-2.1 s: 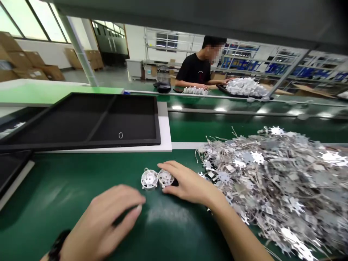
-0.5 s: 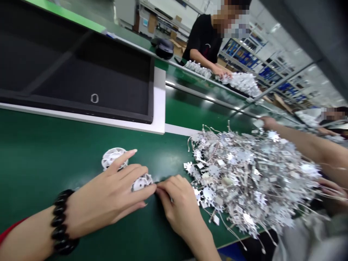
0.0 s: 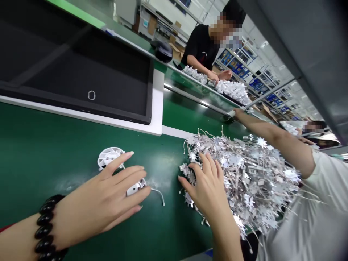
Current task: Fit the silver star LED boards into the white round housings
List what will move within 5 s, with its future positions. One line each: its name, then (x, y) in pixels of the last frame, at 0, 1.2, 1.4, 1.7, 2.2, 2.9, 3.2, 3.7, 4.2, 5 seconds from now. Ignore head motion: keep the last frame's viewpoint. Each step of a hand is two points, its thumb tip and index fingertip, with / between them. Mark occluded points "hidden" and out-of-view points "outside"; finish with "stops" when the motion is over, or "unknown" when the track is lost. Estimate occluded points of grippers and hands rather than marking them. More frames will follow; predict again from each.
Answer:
white round housing: (136, 188) (132, 196) stops
silver star LED board: hidden (142, 184) (143, 193) (141, 192) (130, 181) (135, 177) (137, 176) (137, 177) (137, 183) (142, 187)
left hand: (144, 201)/(147, 192) (137, 194)/(151, 165) (138, 185)/(157, 167) (141, 188)/(155, 171) (132, 170)/(140, 152) (139, 177)/(144, 165) (139, 170)/(138, 159) (138, 174)/(140, 158) (138, 182)/(146, 168) (132, 195)/(137, 181)
right hand: (185, 171)/(191, 168) (151, 176)/(149, 191) (149, 174)/(146, 192) (147, 172)/(147, 183) (139, 181)/(133, 182) (142, 179)/(138, 170) (141, 179)/(138, 169) (138, 187)/(139, 167) (149, 176)/(140, 189) (153, 182)/(149, 194)

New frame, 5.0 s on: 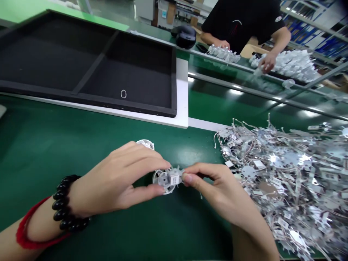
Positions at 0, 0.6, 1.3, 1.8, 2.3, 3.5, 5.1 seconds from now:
white round housing: (164, 181) (166, 181) (166, 181) (168, 181) (168, 178) (192, 148) (192, 148)
white round housing: (145, 146) (145, 146) (145, 146) (145, 146) (145, 146) (157, 160) (162, 166)
silver star LED board: (172, 178) (166, 180) (165, 180) (168, 179) (168, 177) (194, 146) (194, 146)
left hand: (164, 184)/(168, 171) (165, 180)/(170, 175) (167, 187)/(169, 175) (167, 181)/(170, 177) (139, 149)/(139, 137) (150, 166)/(163, 151) unknown
right hand: (183, 173)/(180, 185) (173, 179)/(178, 189) (181, 181)/(180, 190) (181, 181)/(180, 191) (163, 188)/(164, 166) (163, 186)/(158, 188) (240, 154)/(241, 158)

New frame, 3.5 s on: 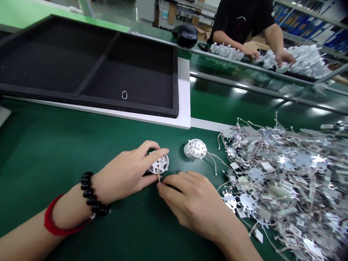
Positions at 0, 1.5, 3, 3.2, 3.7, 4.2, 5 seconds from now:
white round housing: (159, 162) (164, 169) stops
silver star LED board: hidden (239, 163) (167, 173) (148, 145) (154, 145) (169, 173) (168, 170)
right hand: (166, 189)/(160, 192) (249, 157)/(250, 162) (154, 192)/(154, 210) (148, 200)/(144, 205) (170, 181)/(167, 179) (170, 179)/(167, 179) (176, 172)/(170, 174)

